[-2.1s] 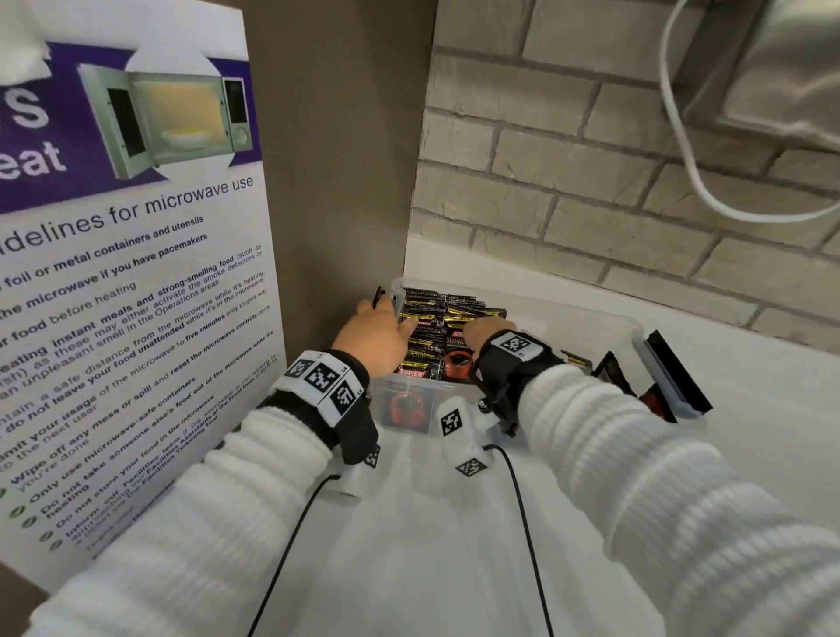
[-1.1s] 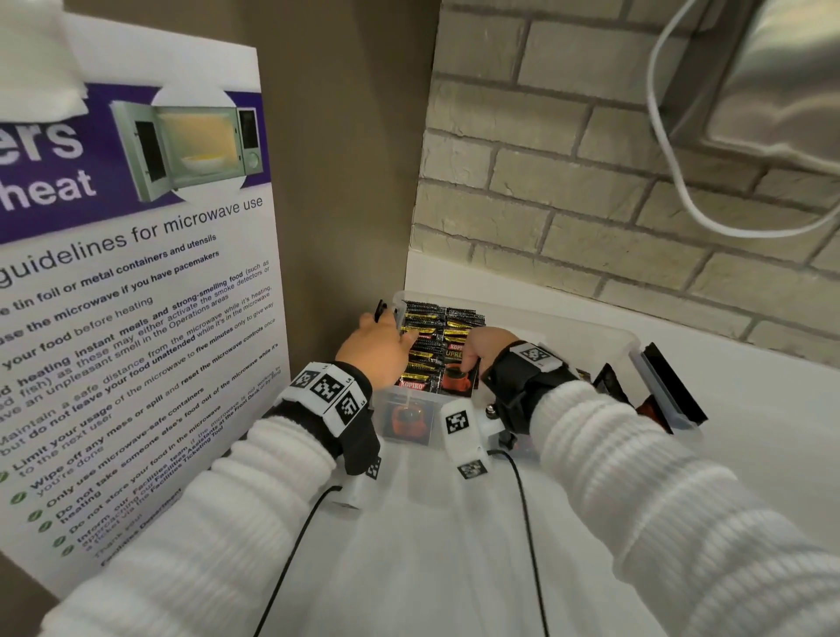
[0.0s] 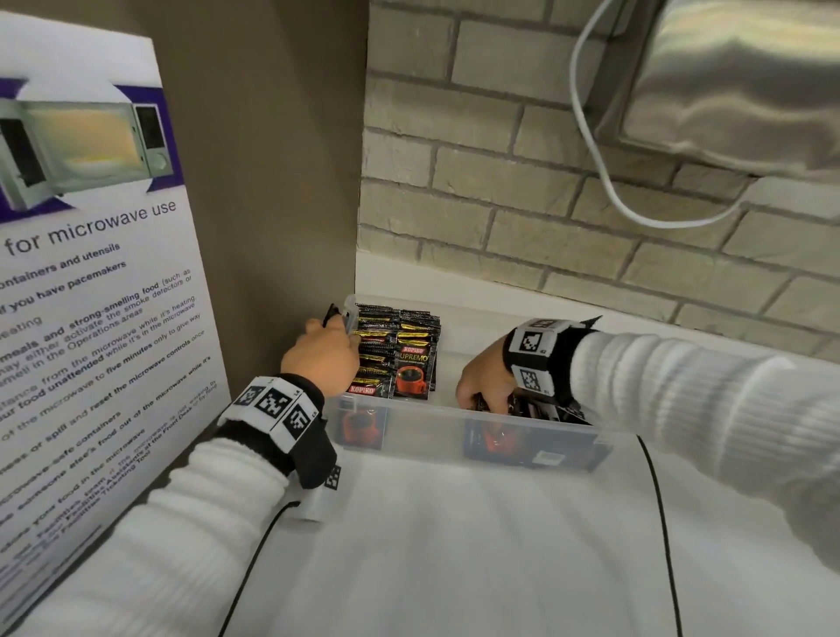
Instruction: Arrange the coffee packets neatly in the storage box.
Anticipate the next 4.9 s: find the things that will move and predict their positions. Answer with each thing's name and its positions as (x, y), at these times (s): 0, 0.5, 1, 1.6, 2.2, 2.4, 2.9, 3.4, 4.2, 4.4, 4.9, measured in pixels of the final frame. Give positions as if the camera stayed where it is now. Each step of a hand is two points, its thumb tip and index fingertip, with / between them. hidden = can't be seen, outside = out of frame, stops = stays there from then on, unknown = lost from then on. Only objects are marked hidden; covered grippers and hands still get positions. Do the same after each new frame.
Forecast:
bunch of black and red coffee packets: (491, 407) (459, 324) (413, 313) (416, 320) (455, 312) (439, 312) (430, 309) (420, 308) (401, 324) (421, 328) (426, 313)
left hand: (352, 335)/(342, 327) (436, 269)/(464, 295) (428, 314)/(420, 304) (413, 323)/(406, 291) (395, 307)/(393, 296) (393, 331)/(413, 318) (391, 336)/(423, 310) (408, 310)/(383, 261) (417, 290)/(437, 299) (437, 286)/(462, 305) (434, 327)/(437, 312)
right hand: (490, 427)/(466, 407) (462, 320)/(461, 300) (425, 311)/(433, 314) (425, 327)/(416, 311) (466, 316)/(465, 304) (452, 325)/(451, 301) (445, 290)/(416, 294) (441, 318)/(438, 309) (386, 351)/(427, 259) (397, 368)/(422, 276) (413, 351)/(429, 266)

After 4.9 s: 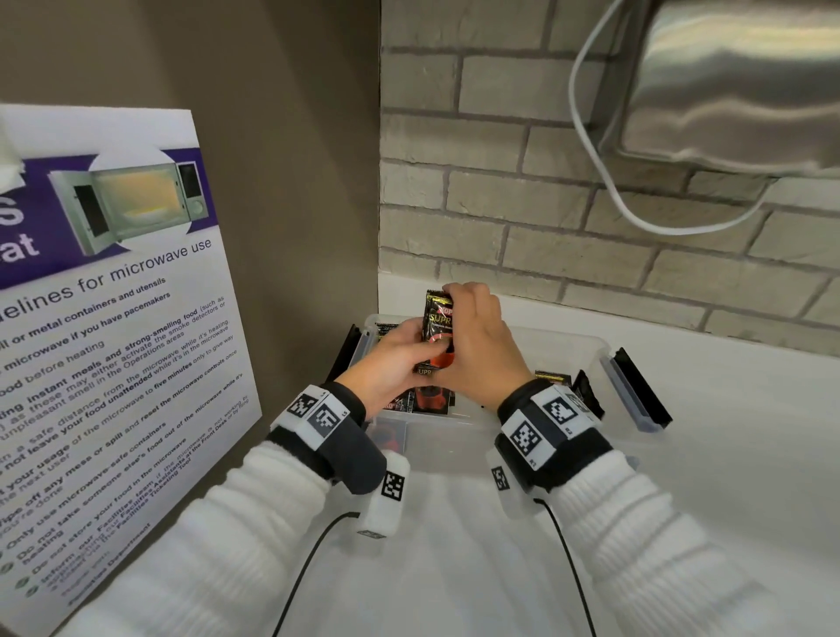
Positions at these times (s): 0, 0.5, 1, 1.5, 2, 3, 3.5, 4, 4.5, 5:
bunch of black and red coffee packets: (438, 328) (439, 331) (431, 381) (430, 394) (430, 398) (430, 398) (430, 398) hidden hidden hidden
bunch of black and red coffee packets: (550, 392) (550, 392) (550, 392) (550, 392) (550, 392) (547, 412) (543, 341) (477, 316) (429, 331) (449, 347)
left hand: (447, 342)/(450, 327) (438, 332)/(436, 320) (385, 340)/(386, 334) (385, 340)/(387, 333) (372, 361)/(390, 335) (370, 365)/(382, 336) (378, 362)/(388, 333) (483, 320)/(492, 311) (432, 326)/(418, 308) (454, 345)/(437, 318)
right hand: (428, 365)/(439, 284) (444, 334)/(444, 329) (429, 375)/(444, 395) (444, 381)/(433, 402) (528, 342)/(510, 319) (553, 397)/(553, 393) (554, 331)/(541, 315) (487, 340)/(484, 326) (496, 360)/(485, 338) (482, 349)/(478, 345)

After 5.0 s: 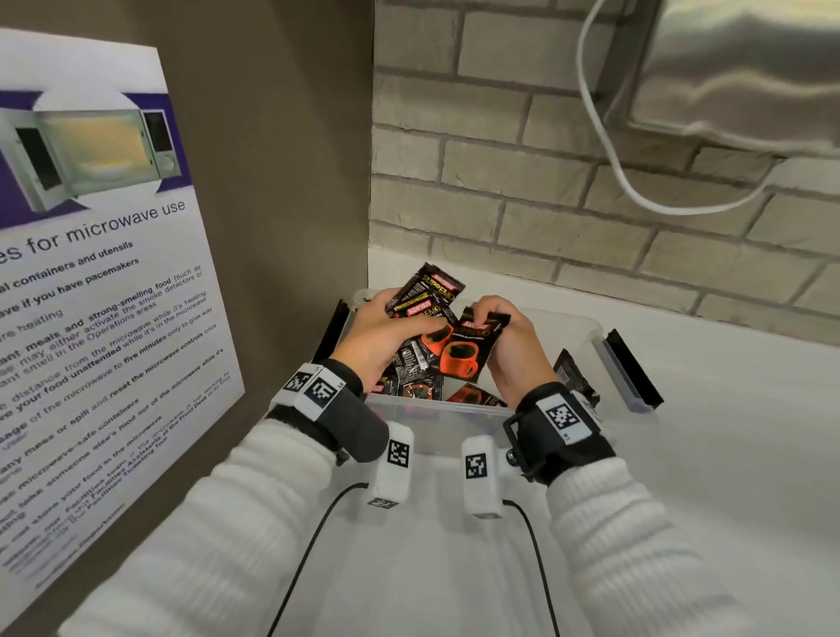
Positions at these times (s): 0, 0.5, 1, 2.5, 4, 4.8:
bunch of black and red coffee packets: (442, 324) (437, 317) (444, 312) (452, 304) (425, 315) (429, 311)
left hand: (447, 324)/(430, 295) (446, 324)/(435, 300) (426, 332)/(427, 299) (403, 266)/(428, 274) (432, 271)/(461, 290) (426, 306)/(426, 296)
right hand: (475, 328)/(472, 324) (486, 296)/(465, 288) (454, 326)/(458, 309) (443, 301)/(435, 299) (401, 352)/(421, 266) (420, 311)/(429, 291)

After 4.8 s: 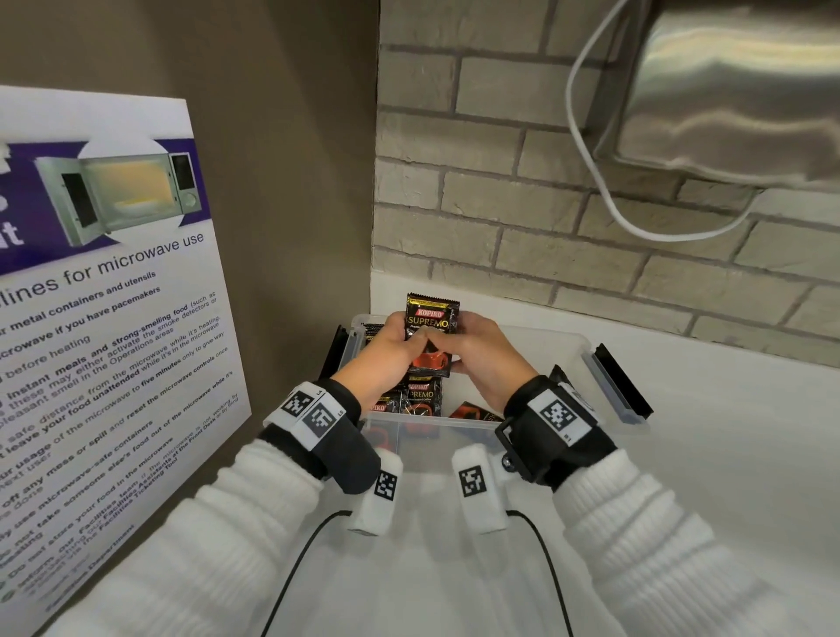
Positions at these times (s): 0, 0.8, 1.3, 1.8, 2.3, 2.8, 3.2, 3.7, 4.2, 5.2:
bunch of black and red coffee packets: (430, 334) (421, 402) (420, 420) stops
left hand: (428, 329)/(427, 319) (372, 337)/(392, 336) (372, 349)/(390, 338) (401, 360)/(403, 347) (395, 360)/(399, 366) (388, 356)/(400, 364) (371, 359)/(395, 351) (417, 358)/(422, 369) (420, 367)/(434, 375) (375, 334)/(391, 329)
right hand: (422, 334)/(431, 314) (431, 402)/(438, 394) (433, 405)/(434, 402) (459, 387)/(455, 378) (443, 395)/(425, 388) (457, 374)/(452, 379) (444, 380)/(440, 391) (445, 348)/(413, 388) (450, 343)/(413, 384) (462, 352)/(470, 369)

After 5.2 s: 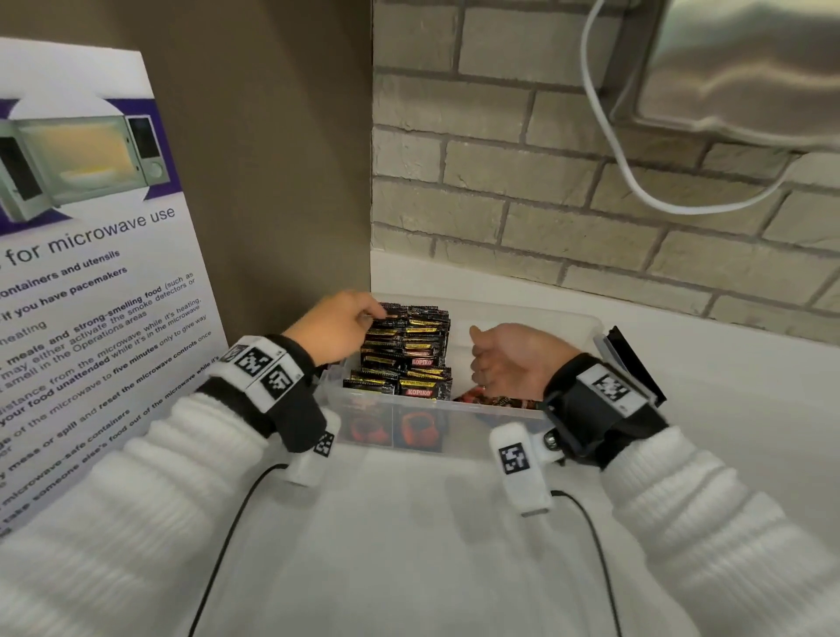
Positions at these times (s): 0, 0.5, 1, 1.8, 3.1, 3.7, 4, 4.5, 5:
bunch of black and red coffee packets: (505, 406) (505, 406) (521, 409) (544, 336) (401, 298) (421, 306) (426, 299) (423, 312) (423, 302)
left hand: (370, 316)/(388, 311) (363, 335)/(358, 324) (358, 334)/(354, 321) (365, 333)/(358, 309) (417, 302)/(408, 298) (426, 318)/(420, 298) (411, 283)/(416, 289) (402, 290)/(418, 294) (414, 300)/(429, 298)
right hand: (463, 335)/(471, 353) (538, 405)/(509, 366) (502, 432)/(514, 415) (522, 293)/(517, 293) (519, 299)/(493, 303) (457, 319)/(463, 295) (414, 299)/(426, 288) (444, 316)/(458, 305) (437, 300)/(431, 301)

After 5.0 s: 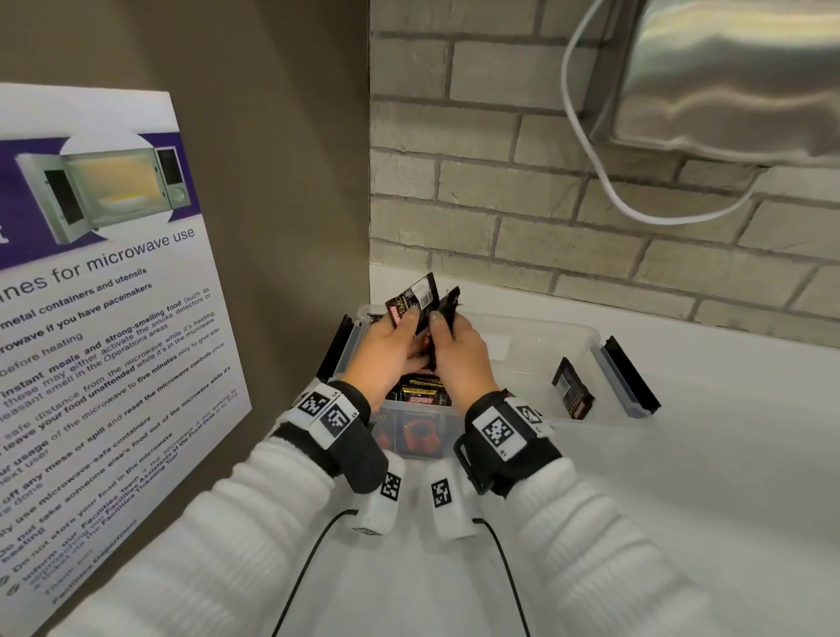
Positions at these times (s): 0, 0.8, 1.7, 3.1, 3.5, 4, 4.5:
bunch of black and red coffee packets: (424, 309) (435, 326) (431, 319) (423, 326) (428, 378) stops
left hand: (414, 310)/(428, 308) (396, 305)/(412, 279) (411, 266)/(415, 270) (421, 339)/(426, 324) (397, 364)/(416, 334) (424, 382)/(426, 377) (427, 376)/(423, 384)
right hand: (436, 309)/(429, 311) (467, 329)/(457, 314) (439, 316)/(424, 300) (409, 345)/(461, 282) (438, 404)/(441, 390) (448, 394)/(441, 373) (457, 400)/(447, 397)

